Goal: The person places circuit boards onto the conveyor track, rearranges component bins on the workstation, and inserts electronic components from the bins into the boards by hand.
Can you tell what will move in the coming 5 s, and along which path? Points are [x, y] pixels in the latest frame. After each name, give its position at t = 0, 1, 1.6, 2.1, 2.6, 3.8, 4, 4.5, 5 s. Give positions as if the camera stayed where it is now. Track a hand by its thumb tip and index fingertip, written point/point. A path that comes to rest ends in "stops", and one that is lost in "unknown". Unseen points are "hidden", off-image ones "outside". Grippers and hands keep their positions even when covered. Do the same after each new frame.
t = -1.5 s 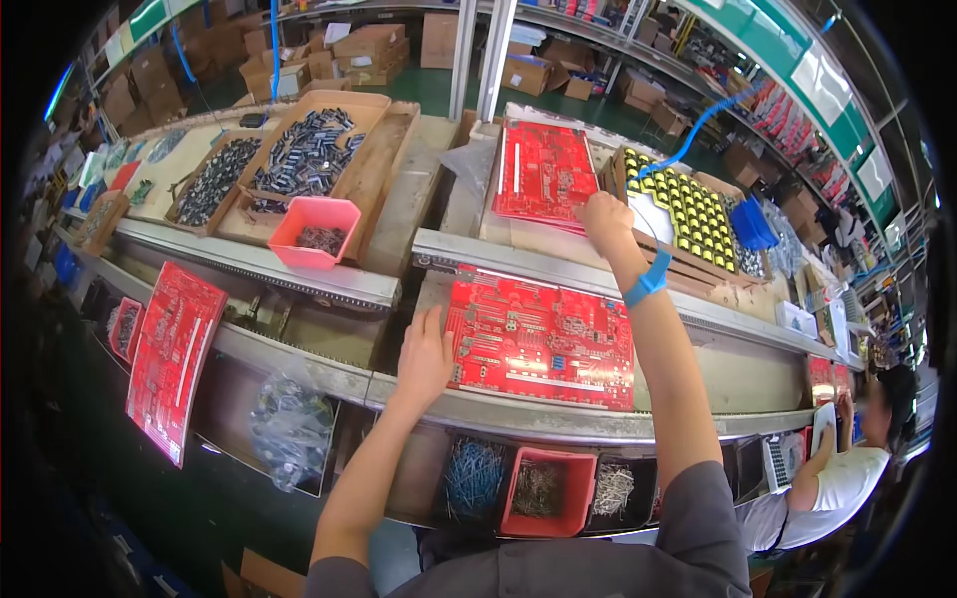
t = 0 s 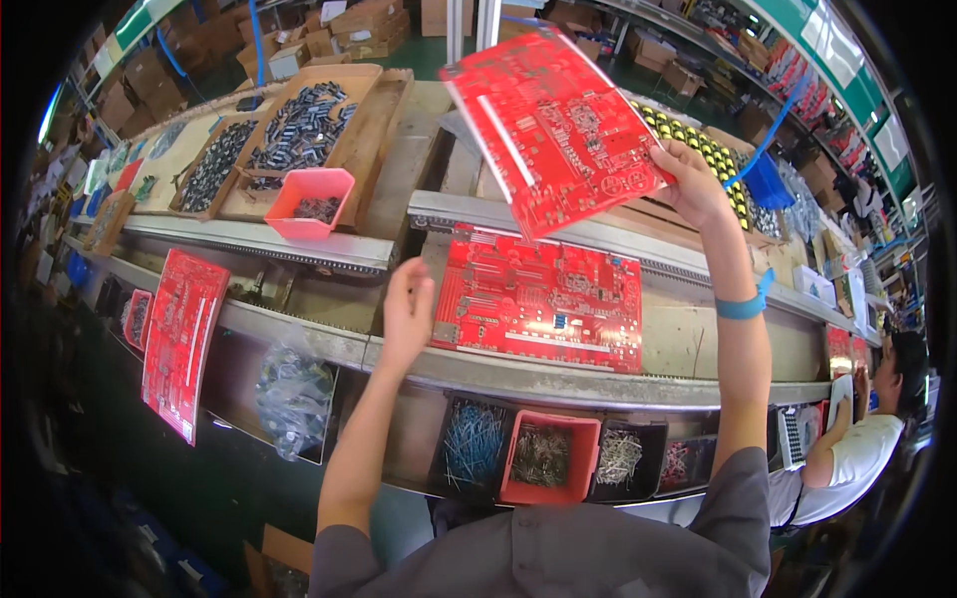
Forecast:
red circuit board with blue components: [538, 302] [538, 302] [539, 304] [494, 300] [489, 301] [499, 291] stops
red circuit board: [556, 132] [610, 365] [705, 341] [682, 333] [659, 328] [679, 321] stops
left hand: [426, 281]/[419, 261] [492, 321]/[502, 307] [430, 300]/[433, 291] [378, 293]/[385, 282] [370, 294]/[377, 281] [374, 286]/[378, 268] [376, 286]/[380, 265] [368, 281]/[372, 257] [372, 286]/[378, 266]
right hand: [653, 145]/[645, 151] [718, 338]/[705, 329] [765, 341]/[756, 334] [746, 329]/[738, 324] [728, 325]/[719, 318] [664, 453]/[671, 436] [659, 455]/[672, 435] [652, 455]/[668, 433] [663, 458]/[671, 440]

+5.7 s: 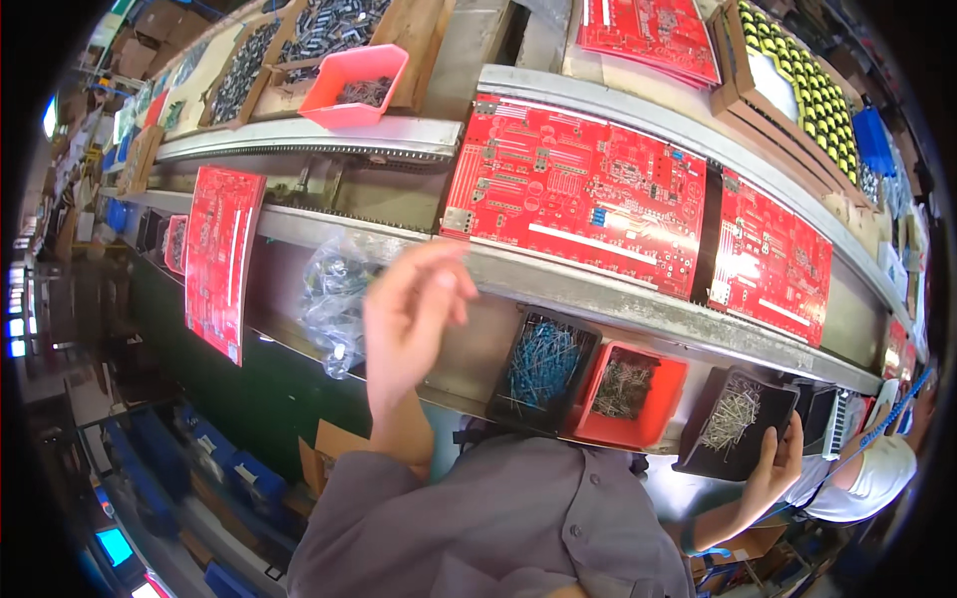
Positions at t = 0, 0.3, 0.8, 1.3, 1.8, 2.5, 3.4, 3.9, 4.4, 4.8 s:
black bin of silver wire leads: [739, 425] [627, 379] [408, 360] [396, 364] [390, 372] [385, 373] [507, 368] stops
black bin of blue components: [541, 368] [541, 368] [533, 375] [556, 346] [557, 345] [545, 360] [730, 422] [712, 407] [696, 400] [693, 395]
left hand: [448, 277]/[462, 242] [528, 428]/[533, 318] [356, 366]/[366, 319] [347, 369]/[359, 321] [339, 373]/[352, 324] [335, 380]/[346, 328] [459, 357]/[472, 314] [463, 350]/[466, 316] [450, 354]/[446, 315] [458, 361]/[452, 318]
right hand: [770, 431]/[789, 410] [672, 390]/[707, 350] [530, 377]/[518, 350] [505, 384]/[513, 381] [505, 385]/[509, 383] [494, 404]/[496, 401] [699, 426]/[699, 425] [678, 414]/[680, 412] [663, 415]/[660, 410] [663, 413]/[661, 406]

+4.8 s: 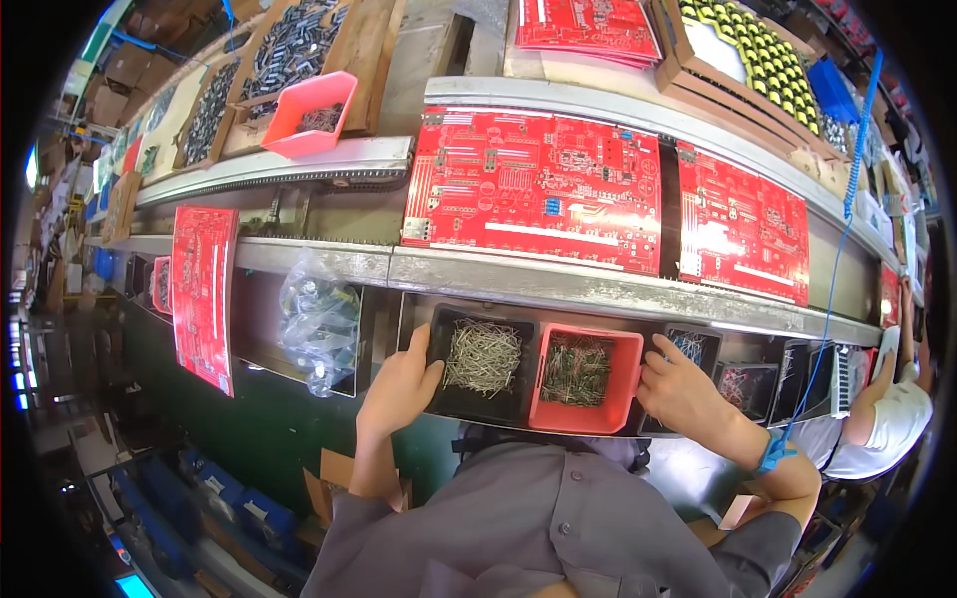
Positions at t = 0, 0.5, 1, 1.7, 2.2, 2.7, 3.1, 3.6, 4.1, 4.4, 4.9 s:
black bin of red components: [745, 390] [745, 390] [745, 390] [745, 390] [739, 389] [738, 379] [734, 378] [737, 388] [729, 372] [716, 371] [713, 379]
left hand: [436, 366]/[426, 325] [442, 370]/[431, 327] [398, 336]/[395, 294] [628, 434]/[638, 411] [624, 433]/[625, 417] [621, 439]/[618, 420] [614, 438]/[612, 422] [612, 433]/[608, 422] [610, 432]/[608, 421] [609, 427]/[606, 414] [622, 438]/[617, 424]
right hand: [652, 394]/[649, 388] [659, 384]/[649, 367] [665, 416]/[669, 396] [734, 421]/[744, 408] [732, 429]/[737, 418] [720, 423]/[727, 417] [709, 421]/[719, 416] [713, 430]/[722, 418] [687, 395]/[697, 389] [670, 400]/[684, 385] [754, 405]/[761, 394]

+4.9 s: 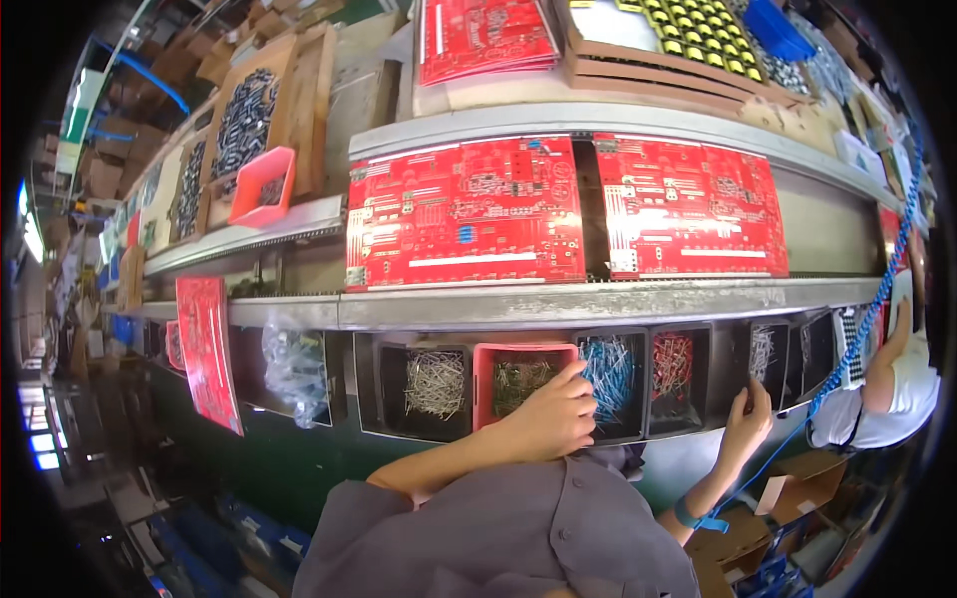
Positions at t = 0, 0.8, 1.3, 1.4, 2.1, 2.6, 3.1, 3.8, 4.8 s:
red circuit board: [692, 208] [692, 208] [692, 208] [692, 208] [692, 208] [705, 202] [680, 197] [669, 207] [669, 207]
black bin of gray components: [766, 359] [727, 363] [735, 367] stops
black bin with a few small components: [812, 348] [812, 348] [808, 349] [801, 354] [786, 360] stops
left hand: [587, 445]/[580, 431] [571, 438]/[567, 426] [569, 437]/[569, 428] [569, 437]/[569, 428] [573, 439]/[579, 430] [382, 302]/[372, 279] [362, 254]/[340, 235] [381, 356]/[374, 332] [383, 362]/[391, 343]
right hand: [746, 391]/[754, 379] [702, 395]/[707, 389] [784, 379]/[794, 367] [780, 380]/[787, 369] [769, 380]/[775, 372] [780, 221]/[792, 215] [752, 210]/[762, 213] [809, 362]/[817, 338] [603, 386]/[603, 374]

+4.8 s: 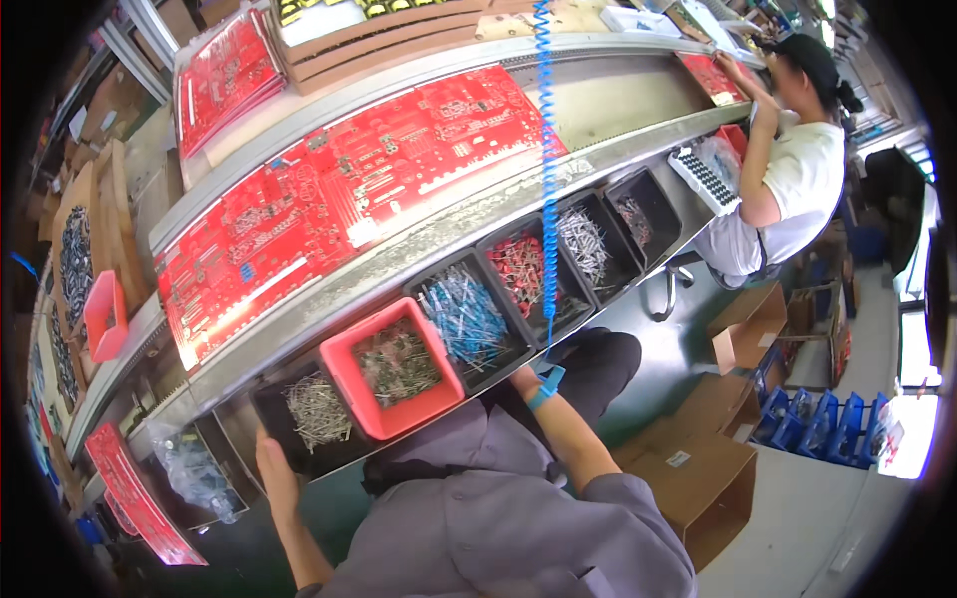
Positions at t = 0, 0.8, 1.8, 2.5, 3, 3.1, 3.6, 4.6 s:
black bin of silver wire leads: [311, 419] [303, 441] [310, 420] [310, 399] [310, 399] [310, 399] [310, 399] [302, 429]
black bin of blue components: [465, 317] [465, 317] [465, 317] [465, 317] [453, 330] [452, 329] [469, 327] [484, 321]
pink bin of olive components: [392, 368] [392, 368] [392, 368] [392, 368] [373, 376] [377, 377] [389, 368] [408, 365]
black bin of red components: [529, 277] [529, 277] [529, 277] [529, 277] [529, 277] [529, 277] [529, 277] [554, 272]
black bin of gray components: [592, 247] [592, 247] [595, 247] [589, 254] [606, 244] [602, 243] [621, 236] [616, 219]
left hand: [263, 428]/[266, 408] [228, 459]/[246, 449] [282, 421]/[282, 409] [314, 410]/[287, 390] [442, 375]/[386, 340] [434, 371]/[387, 337] [447, 367]/[406, 331] [259, 435]/[243, 435]
right hand: [497, 350]/[491, 340] [560, 340]/[553, 331] [622, 239]/[622, 210] [616, 246]/[617, 220] [632, 240]/[633, 214] [631, 241]/[630, 215] [646, 233]/[647, 208] [584, 262]/[573, 223]

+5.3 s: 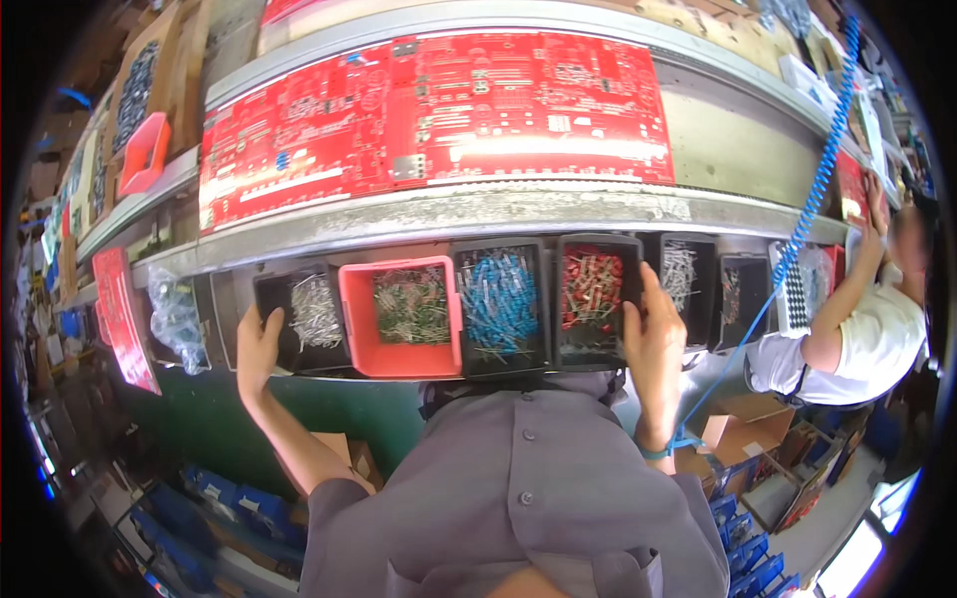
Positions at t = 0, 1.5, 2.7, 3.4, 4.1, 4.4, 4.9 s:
black bin of red components: [597, 299] [578, 311] stops
small silver wire lead: hidden hidden [301, 345] [461, 42] [458, 44] stops
left hand: [276, 309]/[276, 302] [322, 308]/[317, 301] [317, 337]/[307, 299] [336, 314]/[329, 303] [332, 305]/[332, 303] [321, 315]/[320, 309] [317, 309]/[316, 311]
right hand: [634, 303]/[645, 262] [487, 284]/[462, 270] [330, 332]/[325, 325] [473, 51]/[461, 45] [467, 50]/[456, 46] stops

